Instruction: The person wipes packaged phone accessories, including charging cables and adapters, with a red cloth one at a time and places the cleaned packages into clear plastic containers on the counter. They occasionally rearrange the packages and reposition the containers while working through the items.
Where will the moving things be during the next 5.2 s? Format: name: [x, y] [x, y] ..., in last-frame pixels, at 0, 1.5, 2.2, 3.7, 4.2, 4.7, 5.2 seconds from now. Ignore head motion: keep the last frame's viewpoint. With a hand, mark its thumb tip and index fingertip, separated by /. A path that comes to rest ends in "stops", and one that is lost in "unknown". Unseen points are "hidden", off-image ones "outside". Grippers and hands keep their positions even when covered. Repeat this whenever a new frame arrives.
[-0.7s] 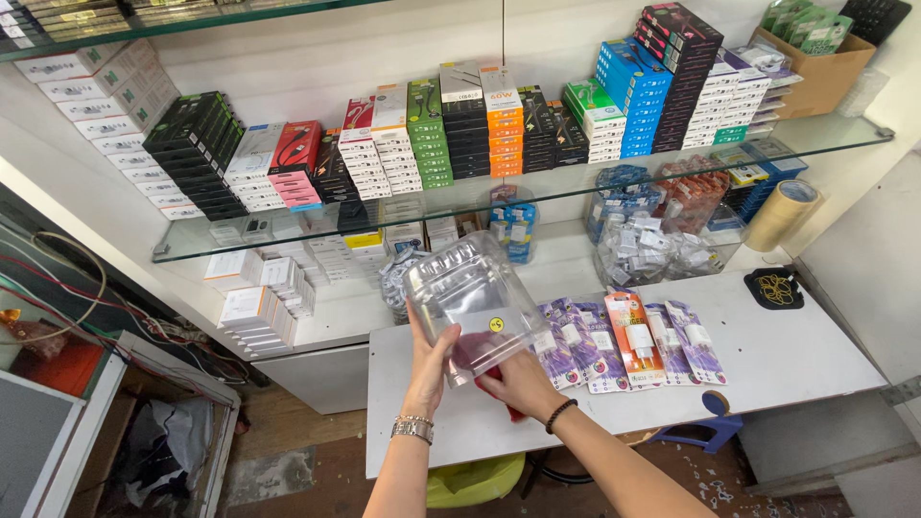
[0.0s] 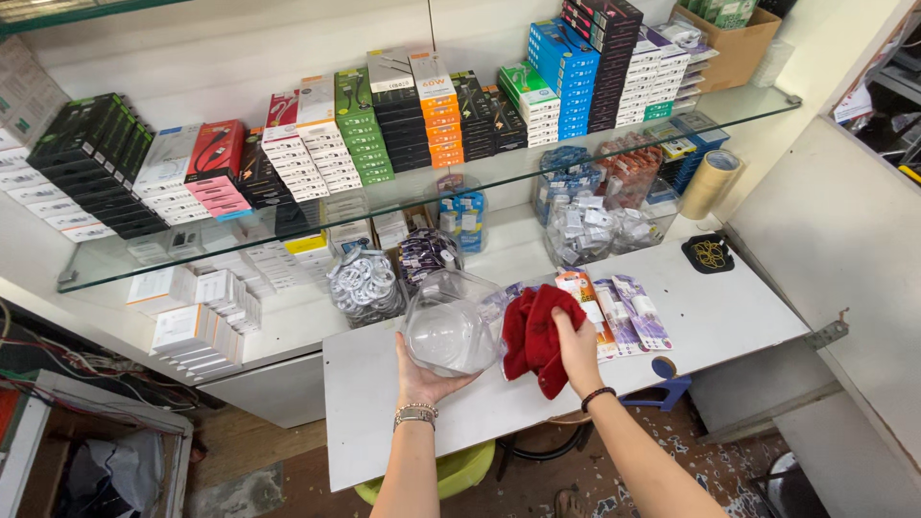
clear plastic container: [450, 325] [421, 308] stops
red cloth: [538, 334] [475, 316] [497, 285] [490, 279] [520, 283] [544, 275] [584, 298]
purple charger blister pack: [498, 308] [522, 268] hidden [487, 294] [389, 291] [407, 303] [429, 319]
left hand: [394, 333]/[444, 333] [515, 354]/[490, 312] [462, 281]/[481, 265] [446, 284]/[445, 271] [368, 291]/[361, 286] [397, 287]/[374, 262] [538, 352]/[497, 336]
right hand: [557, 309]/[550, 310] [490, 291]/[483, 305] [482, 304]/[484, 277] [485, 274]/[468, 283] [517, 266]/[515, 270] [555, 251]/[549, 250] [595, 271]/[587, 274]

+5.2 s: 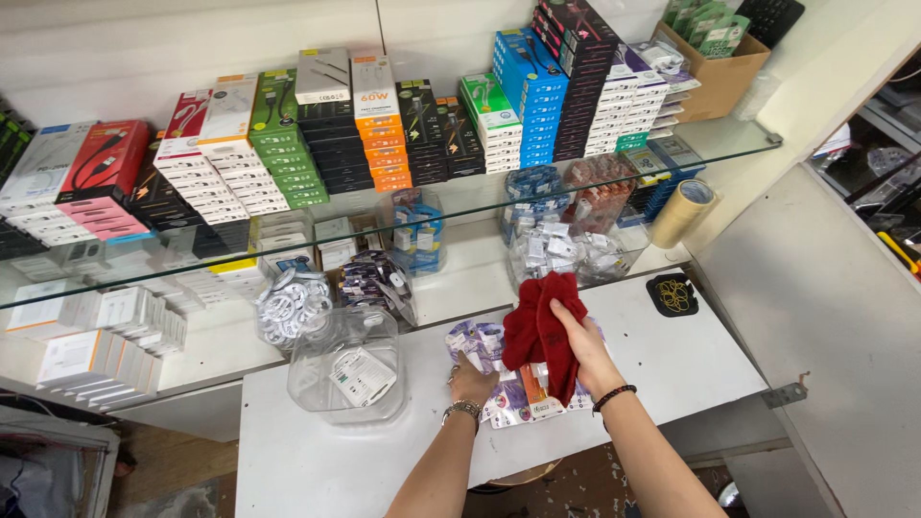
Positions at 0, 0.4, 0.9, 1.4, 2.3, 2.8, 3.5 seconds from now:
red cloth: [544, 331] [511, 339] [505, 339] [468, 311] [440, 307] [437, 319] [440, 324]
purple charger blister pack: [469, 350] [461, 354] [448, 350] [434, 329] [433, 348] [385, 313] [337, 350]
left hand: [497, 374]/[456, 354] [475, 369]/[451, 350] [458, 353]/[450, 345] [433, 317]/[430, 299] [392, 301]/[420, 290] [358, 310]/[381, 291] [324, 328]/[325, 314]
right hand: [556, 303]/[550, 302] [518, 310]/[515, 312] [519, 309]/[500, 315] [474, 296]/[470, 288] [443, 330]/[448, 305] [441, 363]/[438, 328] [442, 298]/[445, 303]

